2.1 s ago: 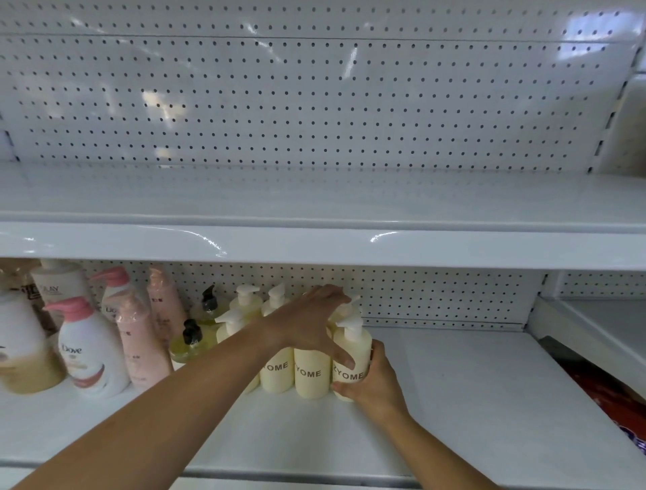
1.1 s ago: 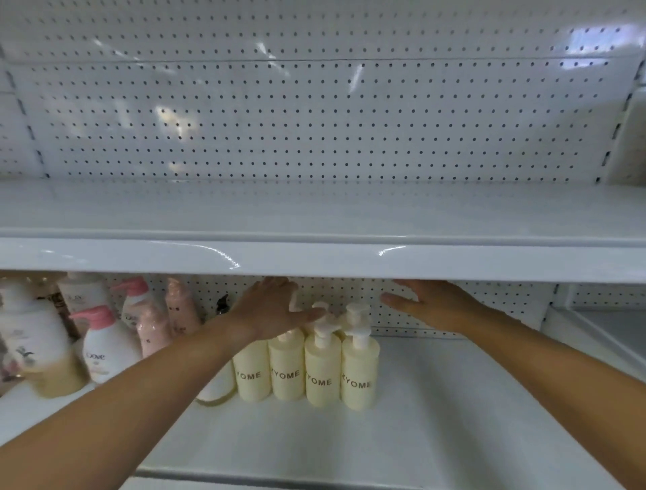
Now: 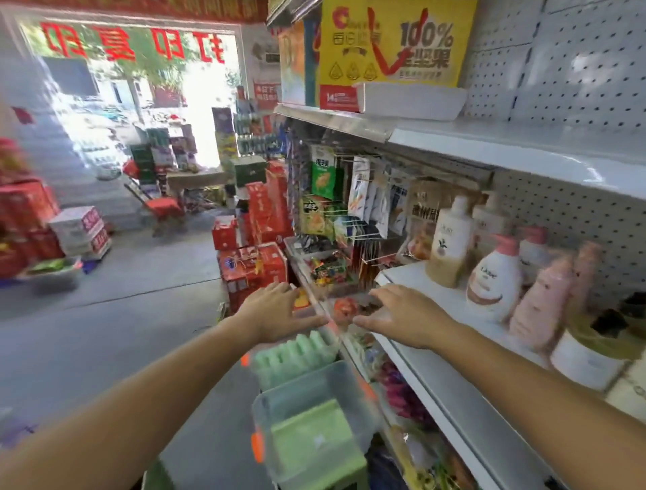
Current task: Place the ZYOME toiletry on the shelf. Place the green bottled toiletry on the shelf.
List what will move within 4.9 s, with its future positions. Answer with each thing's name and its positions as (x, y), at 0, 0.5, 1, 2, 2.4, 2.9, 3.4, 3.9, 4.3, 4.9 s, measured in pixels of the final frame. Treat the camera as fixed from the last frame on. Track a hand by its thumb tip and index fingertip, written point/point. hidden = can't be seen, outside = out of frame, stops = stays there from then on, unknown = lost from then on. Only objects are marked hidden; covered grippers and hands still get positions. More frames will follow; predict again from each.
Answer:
green toiletry bottle: hidden hidden (306, 347) (306, 347) (306, 347) (304, 346) (305, 348) (303, 329) (307, 278) (317, 231)
green toiletry bottle: hidden hidden (295, 353) (295, 353) (295, 353) (294, 350) (293, 354) (280, 332) (284, 286) (295, 234)
left hand: (329, 317)/(299, 295) (272, 327)/(253, 313) (279, 316)/(261, 316) (292, 344)/(279, 355) (298, 356)/(287, 356) (310, 355)/(291, 357) (300, 362)/(288, 358) (285, 340)/(280, 332) (294, 290)/(285, 286) (300, 240)/(295, 232)
right hand: (353, 317)/(371, 293) (286, 324)/(303, 303) (287, 313)/(298, 305) (298, 341)/(306, 340) (303, 350)/(311, 343) (303, 356)/(312, 352) (302, 357)/(311, 354) (298, 336)/(308, 331) (301, 289)/(312, 278) (304, 240)/(320, 228)

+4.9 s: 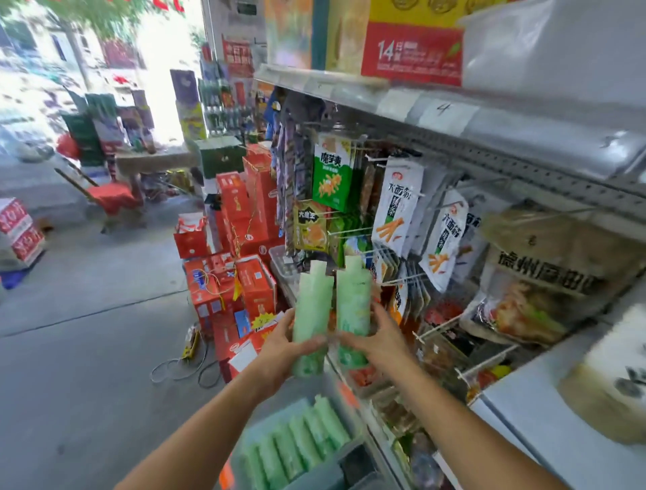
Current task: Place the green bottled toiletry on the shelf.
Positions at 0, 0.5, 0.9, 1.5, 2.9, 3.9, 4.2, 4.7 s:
green toiletry bottle: (353, 309) (494, 340) outside hidden hidden hidden hidden hidden
green toiletry bottle: (312, 317) (409, 331) outside hidden hidden hidden hidden hidden
left hand: (331, 346)/(312, 310) (417, 363)/(413, 317) outside unknown
right hand: (334, 335)/(357, 301) (453, 361)/(511, 324) outside unknown

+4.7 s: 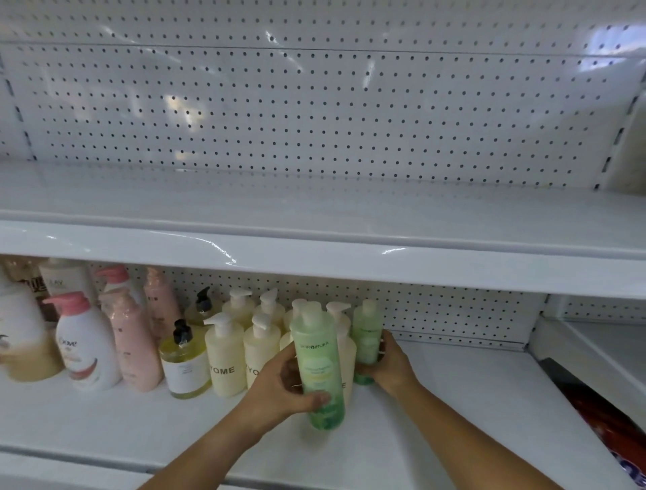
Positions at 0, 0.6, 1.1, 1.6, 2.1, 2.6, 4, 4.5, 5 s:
green toiletry bottle: (366, 340) (365, 330) (365, 321) (365, 321) (365, 321) (365, 321) (365, 321) hidden hidden
green toiletry bottle: (318, 366) (385, 357) (392, 368) (376, 371) (371, 371) (370, 371) (386, 380) hidden hidden
left hand: (326, 402)/(320, 354) (391, 391)/(384, 343) (401, 378)/(388, 326) (385, 340)/(370, 296) (383, 355)/(370, 296) (381, 361)/(370, 297) outside outside outside
right hand: (348, 369)/(366, 335) (379, 413)/(390, 347) (376, 420)/(396, 359) (366, 414)/(383, 364) (359, 410)/(377, 362) (359, 409)/(373, 366) outside/(102, 400) outside outside

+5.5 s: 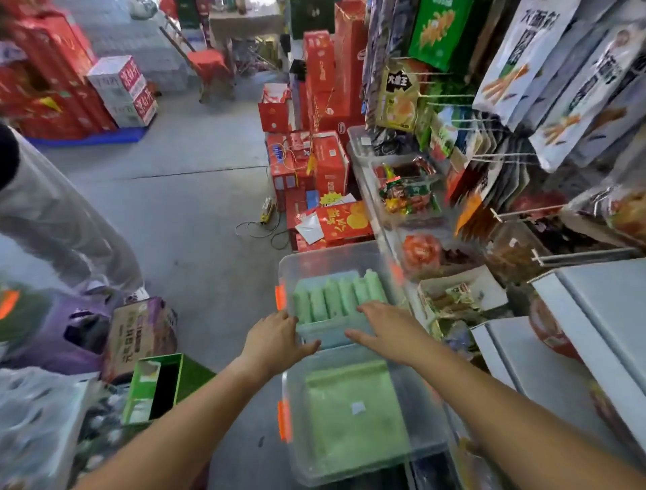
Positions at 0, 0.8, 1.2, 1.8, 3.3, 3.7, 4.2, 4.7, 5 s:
green toiletry bottle: (318, 304) (318, 304) (318, 304) (317, 298) (323, 298) (347, 273) (369, 245) (387, 195) (404, 179)
green toiletry bottle: (302, 306) (302, 306) (302, 306) (301, 299) (308, 302) (320, 279) (329, 250) (328, 193) (344, 165)
left hand: (321, 338)/(299, 318) (319, 302)/(307, 297) (318, 308)/(307, 302) (317, 314)/(299, 314) (317, 309)/(308, 314) (325, 287)/(323, 288) (341, 270)/(330, 252) (334, 225)/(329, 191) (345, 202)/(344, 162)
right hand: (345, 329)/(359, 304) (327, 301)/(338, 292) (322, 306)/(332, 297) (327, 312)/(327, 312) (318, 313)/(328, 311) (338, 290)/(350, 282) (362, 272)/(373, 244) (371, 230)/(395, 193) (382, 217)/(409, 182)

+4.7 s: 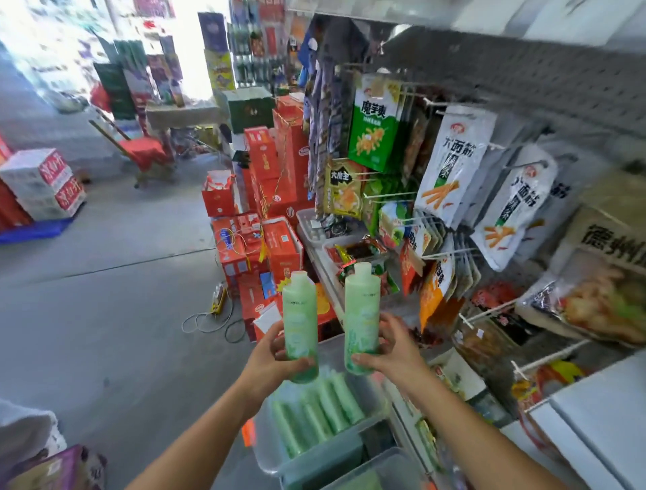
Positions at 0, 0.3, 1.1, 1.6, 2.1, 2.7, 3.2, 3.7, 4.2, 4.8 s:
green toiletry bottle: (361, 318) (377, 307) outside hidden hidden hidden hidden hidden hidden hidden
green toiletry bottle: (300, 326) (316, 301) (591, 414) hidden hidden hidden hidden hidden hidden hidden
left hand: (313, 367)/(301, 325) (324, 347)/(316, 299) outside/(591, 416) unknown
right hand: (353, 364)/(369, 315) (365, 355)/(384, 308) outside unknown

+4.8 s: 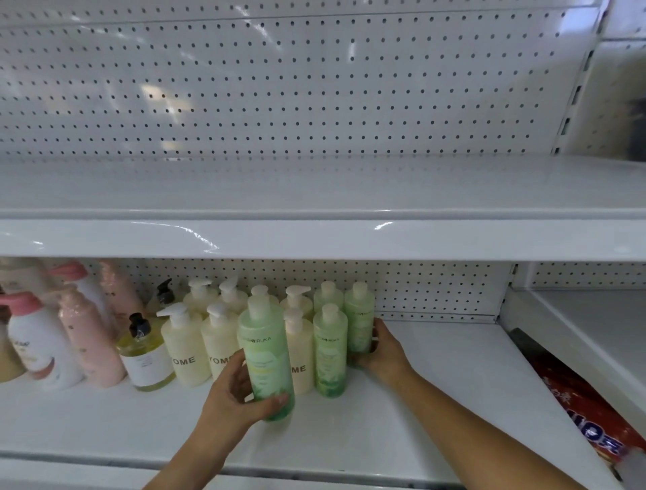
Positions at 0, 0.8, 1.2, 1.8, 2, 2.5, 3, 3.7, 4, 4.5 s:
green toiletry bottle: (265, 359) (328, 356) (359, 357) (378, 362) (382, 360) (372, 355) (365, 355) stops
left hand: (287, 410)/(271, 353) (347, 414)/(326, 350) (381, 422)/(354, 354) (379, 391)/(354, 323) (379, 351)/(356, 284) (382, 334)/(370, 280) (374, 351)/(364, 282) (372, 354)/(363, 283) (365, 304)/(353, 273) (286, 299)/(259, 299)
right hand: (340, 360)/(358, 322) (386, 396)/(392, 342) (349, 425)/(370, 350) (363, 413)/(379, 349) (367, 409)/(382, 349) (361, 395)/(377, 343) (352, 394)/(367, 346) (347, 396)/(361, 356) (395, 340)/(400, 319) (355, 288)/(363, 261)

